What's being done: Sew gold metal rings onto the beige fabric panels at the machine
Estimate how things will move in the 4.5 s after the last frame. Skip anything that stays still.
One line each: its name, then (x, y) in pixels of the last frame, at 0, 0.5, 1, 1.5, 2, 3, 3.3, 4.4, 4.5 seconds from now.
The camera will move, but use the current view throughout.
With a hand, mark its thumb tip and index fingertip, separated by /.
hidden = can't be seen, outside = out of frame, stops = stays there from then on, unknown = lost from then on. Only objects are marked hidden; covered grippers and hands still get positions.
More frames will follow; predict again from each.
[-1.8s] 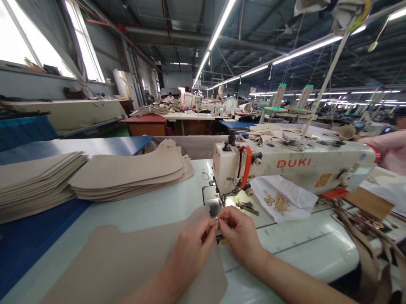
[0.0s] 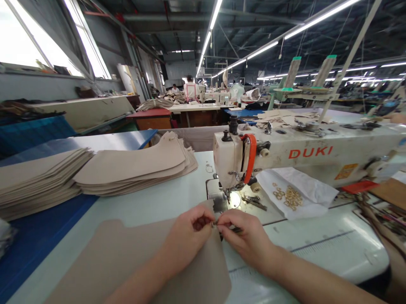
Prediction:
beige fabric panel: (141, 258) (141, 258) (141, 258) (141, 258) (141, 258) (141, 258) (149, 260) (154, 258) (154, 257)
small beige fabric tab: (216, 225) (219, 223) (218, 221) (218, 221) (217, 221) (220, 220) (223, 224) (224, 211) (225, 213)
left hand: (209, 228)/(214, 226) (219, 224)/(217, 221) (218, 223)/(215, 224) (215, 225)/(215, 215) (216, 225)/(218, 228) (210, 223)/(213, 220) (212, 239)/(216, 215) (220, 219)/(224, 227) (220, 219)/(224, 227)
right hand: (223, 228)/(220, 236) (224, 223)/(224, 230) (222, 223)/(220, 221) (225, 220)/(223, 228) (224, 220)/(222, 230) (226, 220)/(223, 228) (228, 222)/(228, 227) (229, 214)/(227, 221) (231, 216)/(227, 221)

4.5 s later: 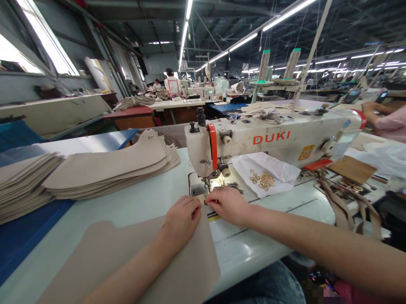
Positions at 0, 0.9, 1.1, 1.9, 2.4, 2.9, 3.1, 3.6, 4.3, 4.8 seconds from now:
beige fabric panel: (136, 249) (139, 244) (139, 244) (143, 237) (139, 241) (136, 243) (143, 235) (155, 214) (155, 213) (155, 218)
left hand: (198, 207)/(202, 213) (199, 205)/(203, 211) (200, 206)/(202, 212) (202, 204)/(203, 210) (200, 206)/(205, 208) (199, 207)/(205, 208) (203, 202)/(208, 204) (208, 190)/(213, 191) stops
right hand: (210, 203)/(206, 208) (210, 231)/(210, 230) (205, 230)/(208, 231) (205, 230)/(207, 231) (204, 221)/(206, 220) (206, 222)/(206, 220) (209, 217)/(210, 215) (212, 202)/(211, 202) (213, 200)/(212, 201) (212, 206)/(211, 204)

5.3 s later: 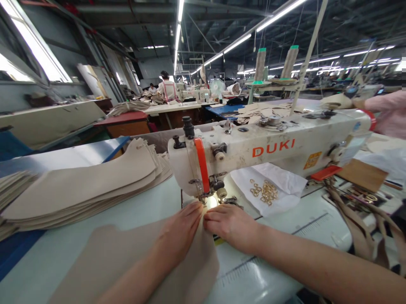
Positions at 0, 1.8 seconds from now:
beige fabric panel: (136, 256) outside
left hand: (200, 219)/(209, 215) (181, 259)/(188, 232)
right hand: (209, 234)/(209, 231) (198, 267)/(193, 266)

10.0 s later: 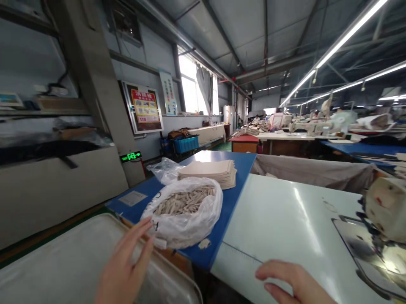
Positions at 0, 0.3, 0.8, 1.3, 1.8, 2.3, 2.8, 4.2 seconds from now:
beige fabric panel: (207, 168) (211, 164) (202, 164) (232, 146) (300, 247) (309, 257) (303, 263) (318, 247)
left hand: (153, 240)/(153, 225) (220, 168)/(218, 162) (231, 162)/(229, 160) (239, 145)/(240, 143) outside/(381, 292) (337, 285)/(313, 250) (205, 195)/(204, 198) (326, 220)/(319, 220)

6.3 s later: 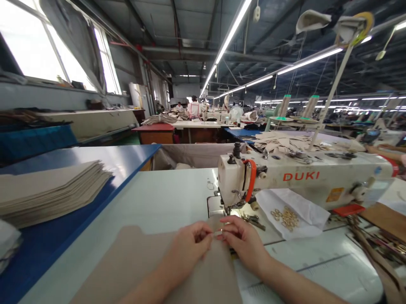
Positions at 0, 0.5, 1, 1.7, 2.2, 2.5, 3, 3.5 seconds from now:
gold metal ring: (221, 231) (222, 230) (220, 230) (218, 235) (213, 240) (215, 238) (217, 237) (219, 239)
small beige fabric tab: (215, 234) (218, 233) (217, 232) (213, 238) (215, 242) (218, 238) (220, 238) (221, 240)
left hand: (212, 237)/(212, 242) (212, 237)/(214, 245) (215, 235)/(216, 240) (219, 238)/(216, 237) (207, 246)/(209, 245) (211, 242)/(210, 246) (216, 238)/(212, 240) (215, 241)/(215, 242)
right hand: (219, 235)/(220, 225) (223, 234)/(219, 233) (225, 232)/(220, 233) (218, 235)/(220, 238) (220, 246)/(218, 250) (223, 241)/(222, 245) (221, 239)/(222, 235) (225, 242)/(224, 247)

